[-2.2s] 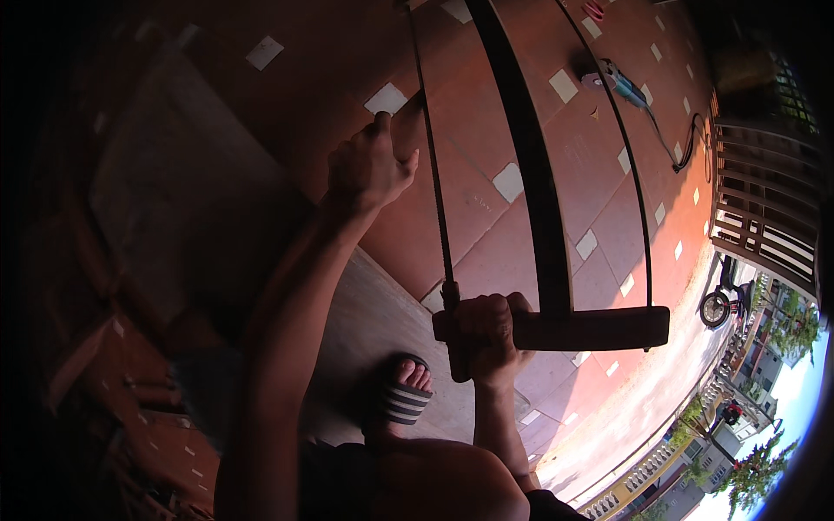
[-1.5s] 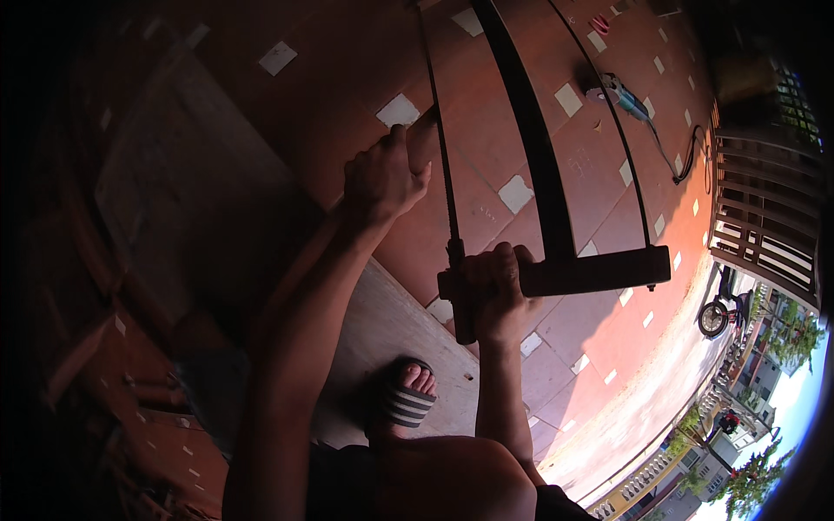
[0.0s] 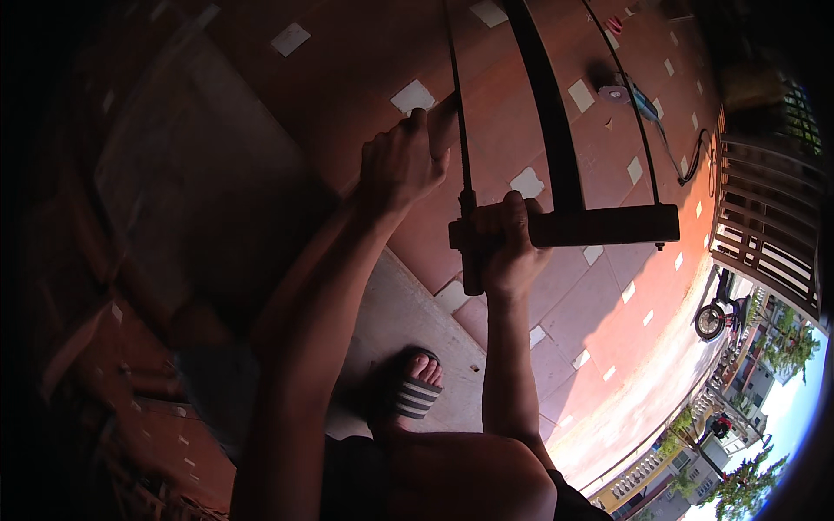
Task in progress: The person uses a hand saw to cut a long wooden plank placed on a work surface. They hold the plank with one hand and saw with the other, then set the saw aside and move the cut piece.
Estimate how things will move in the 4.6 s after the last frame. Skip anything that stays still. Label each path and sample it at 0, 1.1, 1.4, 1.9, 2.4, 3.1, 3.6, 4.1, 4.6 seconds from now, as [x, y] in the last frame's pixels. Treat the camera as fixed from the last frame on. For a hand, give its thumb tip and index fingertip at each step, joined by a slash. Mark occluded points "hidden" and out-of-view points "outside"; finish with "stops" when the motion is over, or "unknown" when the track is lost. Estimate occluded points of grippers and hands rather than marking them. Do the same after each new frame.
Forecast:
wooden frame saw: [547, 98] [603, 153] [565, 163] [538, 112] [372, 14] [357, 16] [292, 52] [373, 100] [444, 143]
long reddish wooden plank: [446, 120] [462, 91] [508, 64] [454, 105] [531, 52] [551, 34] [569, 47] [548, 53] [484, 73]
left hand: [442, 153]/[416, 132] [435, 151]/[411, 128] [398, 191]/[368, 147] [297, 302]/[266, 280] [336, 265]/[305, 247] [382, 192]/[351, 171] [369, 189]/[339, 163] [372, 197]/[348, 167] [359, 206]/[333, 177]
right hand: [515, 198]/[508, 225] [562, 313]/[540, 317] [519, 318]/[503, 330] [502, 205]/[493, 260] [384, 156]/[410, 215] [417, 151]/[441, 161] [364, 184]/[417, 156] [412, 243]/[443, 232] [437, 270]/[443, 288]

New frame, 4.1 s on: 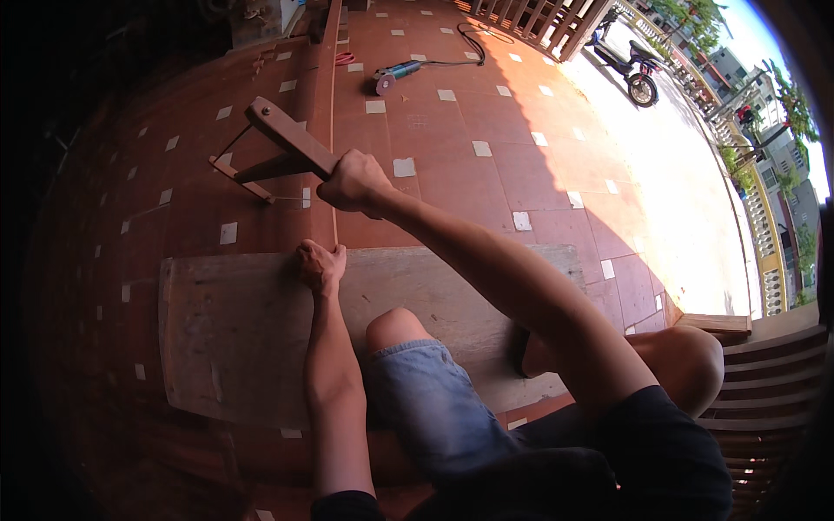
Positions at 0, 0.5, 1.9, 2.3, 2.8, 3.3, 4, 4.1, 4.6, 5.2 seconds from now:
wooden frame saw: [276, 164] [306, 156] [345, 196] [347, 202] [357, 206] [358, 207] [370, 213] [371, 214] [344, 197] [360, 208]
long reddish wooden plank: [319, 111] [313, 147] [312, 172] [315, 175] [318, 178] [319, 177] [315, 181] [315, 175] [313, 168] [313, 177]
left hand: [336, 247]/[312, 248] [335, 256]/[309, 256] [311, 252]/[307, 244] [311, 250]/[307, 245] stops
right hand: [328, 187]/[343, 184] [349, 189]/[368, 200] [410, 266]/[416, 283] [409, 270]/[413, 288] [409, 273]/[413, 291] [402, 270]/[409, 289] [422, 280]/[438, 291] [425, 278]/[441, 291] [375, 247]/[384, 262] [406, 266]/[415, 284]

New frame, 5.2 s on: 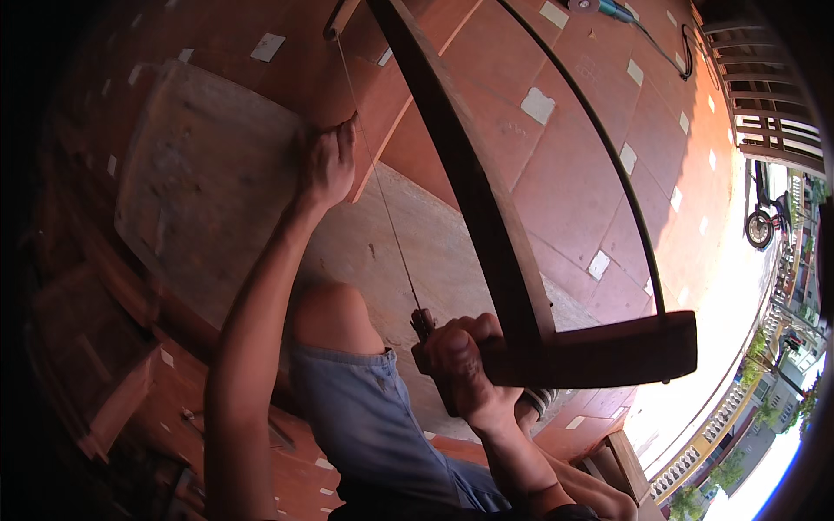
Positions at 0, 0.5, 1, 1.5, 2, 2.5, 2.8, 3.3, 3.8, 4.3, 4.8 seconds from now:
wooden frame saw: [463, 156] [493, 208] [461, 152] [453, 114] [465, 177] [497, 205] [457, 116] [492, 207] [474, 179] [449, 109] [461, 156]
long reddish wooden plank: [427, 36] [432, 33] [428, 32] [444, 35] [419, 35] [443, 28] [446, 28] [440, 29] [427, 35] [409, 77] [386, 86]
right hand: [455, 327]/[448, 345] [484, 424]/[485, 431] [455, 316]/[454, 338] [430, 207]/[424, 234] [465, 341]/[464, 360] [490, 407]/[486, 414] [430, 222]/[428, 249] [489, 401]/[481, 411] [471, 351]/[465, 370] [420, 194]/[420, 226] [450, 293]/[449, 318]

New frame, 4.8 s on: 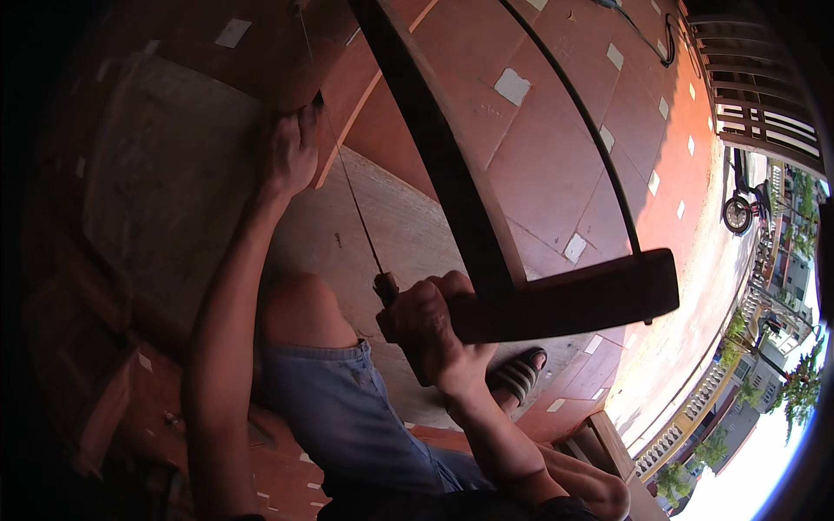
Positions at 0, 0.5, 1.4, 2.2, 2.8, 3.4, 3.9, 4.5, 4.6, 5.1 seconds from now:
wooden frame saw: [437, 137] [466, 205] [507, 166] [489, 103] [496, 111] [620, 68] [706, 186] [581, 150] [575, 141] [555, 118]
long reddish wooden plank: [358, 65] [363, 69] [379, 62] [398, 60] [399, 54] outside outside outside outside outside
left hand: [316, 105]/[315, 120] [321, 101]/[322, 118] [324, 99]/[325, 115] [339, 98]/[338, 113] [339, 96]/[338, 109] [347, 99]/[332, 102] [378, 122]/[340, 85] [353, 125]/[314, 94] [347, 125]/[309, 96] [336, 143]/[290, 106]
right hand: [424, 286]/[424, 312] [471, 413]/[466, 420] [488, 414]/[482, 428] [455, 285]/[449, 311] [465, 322]/[464, 349] [694, 308]/[673, 338] [715, 308]/[707, 334] [539, 228]/[555, 222] [525, 220]/[546, 209] [456, 179]/[468, 170]

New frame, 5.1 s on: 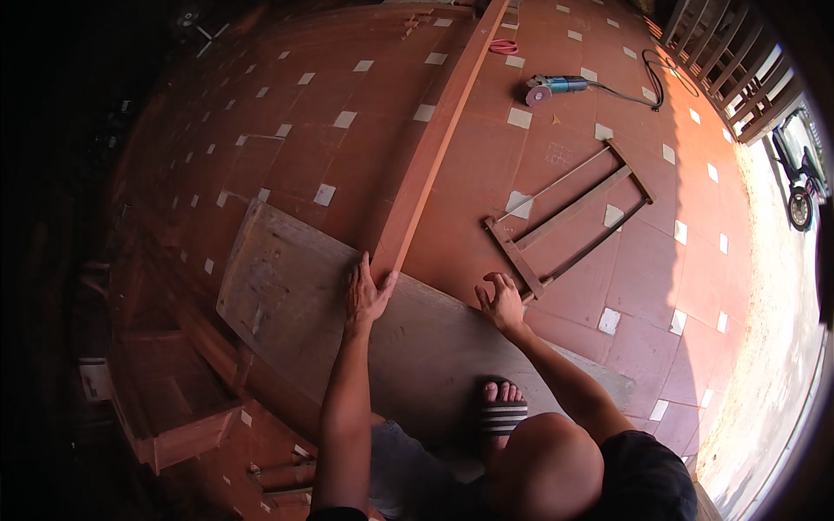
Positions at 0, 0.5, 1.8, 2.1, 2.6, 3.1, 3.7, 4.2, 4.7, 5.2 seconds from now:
long reddish wooden plank: [434, 143] [438, 137] [412, 154] [396, 227] [386, 348] [409, 336] [409, 403] [416, 443] [395, 460] [360, 437]
left hand: [392, 274]/[363, 253] [293, 350]/[270, 318] [384, 323]/[357, 308] [349, 422]/[330, 409] [352, 505]/[312, 492] [375, 394]/[358, 389] [422, 470]/[398, 476] [488, 482]/[472, 495] [416, 474]/[395, 499] [410, 464]/[405, 477]
right hand: [477, 286]/[486, 278] [470, 295]/[472, 293] [527, 210]/[524, 189] [483, 144]/[459, 124] [482, 154]/[434, 141] [469, 139]/[443, 140] [336, 198]/[315, 211] [268, 352]/[263, 371] [372, 449]/[364, 467] [390, 470]/[383, 476]

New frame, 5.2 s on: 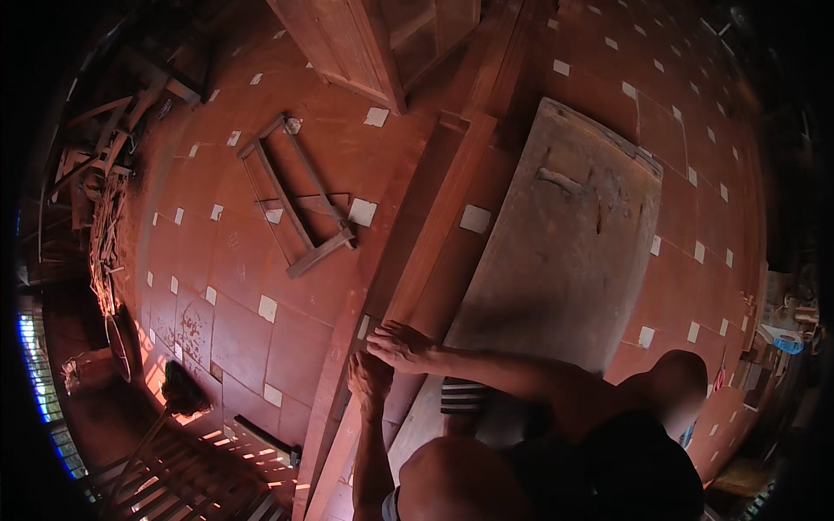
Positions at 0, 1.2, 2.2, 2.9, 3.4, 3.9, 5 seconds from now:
long reddish wooden plank: [410, 300] [412, 217] [412, 217] [412, 217] [412, 217] [412, 217] hidden
small wood offcut: hidden hidden [439, 125] [623, 176] [623, 176] [623, 176] hidden
left hand: [389, 362]/[370, 359] [372, 283]/[356, 270] [578, 170]/[570, 139] [624, 155]/[615, 135] [539, 113]/[530, 103] [481, 41]/[472, 25] [527, 57]/[513, 44]
right hand: [385, 354]/[373, 344] [403, 282]/[407, 266] [586, 156]/[577, 151] [649, 197]/[641, 190] [669, 197]/[663, 194] [630, 168]/[628, 171] [576, 36]/[601, 40]

